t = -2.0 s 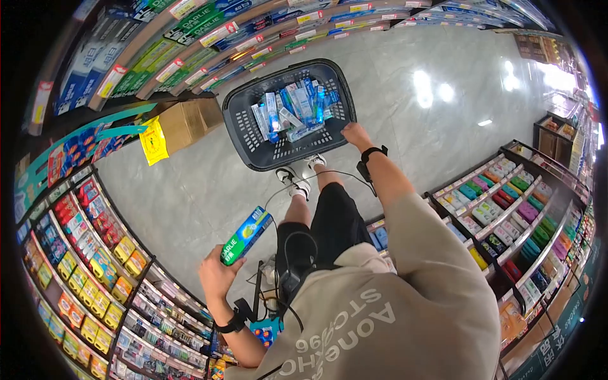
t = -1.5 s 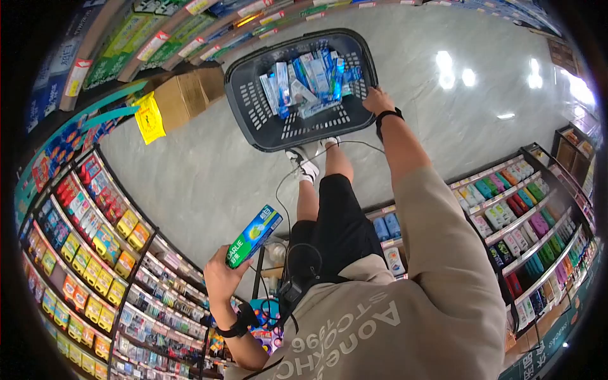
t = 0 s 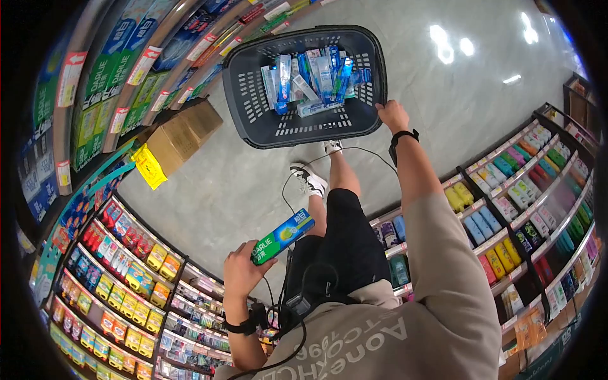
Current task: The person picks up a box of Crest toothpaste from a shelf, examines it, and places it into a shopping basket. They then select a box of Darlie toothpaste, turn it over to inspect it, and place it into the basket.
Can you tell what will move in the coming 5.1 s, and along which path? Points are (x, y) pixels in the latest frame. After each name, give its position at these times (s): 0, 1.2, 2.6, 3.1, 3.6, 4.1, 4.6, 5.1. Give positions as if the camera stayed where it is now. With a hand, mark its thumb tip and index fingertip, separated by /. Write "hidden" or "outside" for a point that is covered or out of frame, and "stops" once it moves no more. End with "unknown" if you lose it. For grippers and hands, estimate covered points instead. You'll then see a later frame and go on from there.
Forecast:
green and blue Darlie toothpaste box: (283, 237) (306, 254) (252, 290) outside outside outside outside outside
black plastic shopping basket: (306, 86) (365, 66) (475, 256) stops
left hand: (273, 261)/(259, 246) (293, 274)/(281, 262) (256, 330)/(227, 304) outside/(207, 373) unknown
right hand: (378, 105)/(387, 106) (388, 135)/(386, 138) (324, 268)/(315, 228) outside unknown

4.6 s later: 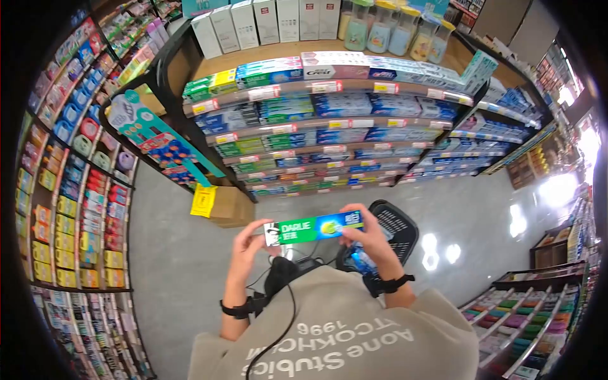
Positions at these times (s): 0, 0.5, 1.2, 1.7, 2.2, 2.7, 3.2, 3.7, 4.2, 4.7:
green and blue Darlie toothpaste box: (314, 229) (311, 235) (307, 240) (317, 239) (315, 233) (318, 231) (326, 232) (325, 231) (322, 235) (392, 230)
left hand: (264, 236)/(271, 222) (263, 246)/(268, 229) (266, 252)/(267, 234) (271, 251)/(273, 232) (260, 242)/(258, 227) (272, 241)/(266, 223) (281, 242)/(276, 220) (280, 238)/(275, 218) (273, 239)/(272, 221) (260, 233)/(268, 226)
right hand: (343, 231)/(343, 213) (340, 236)/(339, 216) (336, 240)/(335, 217) (346, 239)/(344, 217) (344, 235)/(342, 213) (346, 235)/(345, 212) (352, 236)/(352, 214) (354, 242)/(352, 213) (351, 242)/(349, 215) (397, 237)/(402, 235)

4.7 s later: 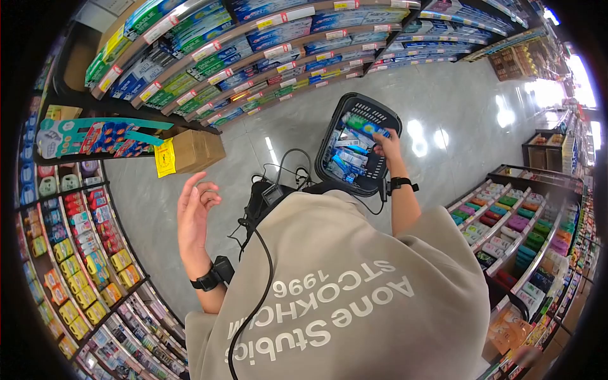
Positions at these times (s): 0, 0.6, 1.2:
green and blue Darlie toothpaste box: (367, 127) (367, 167) (350, 159)
left hand: (195, 188)/(205, 173) (198, 175)/(208, 164) (198, 164)/(207, 153)
right hand: (374, 135)/(381, 131) (377, 171)/(384, 170) (358, 159)/(356, 158)

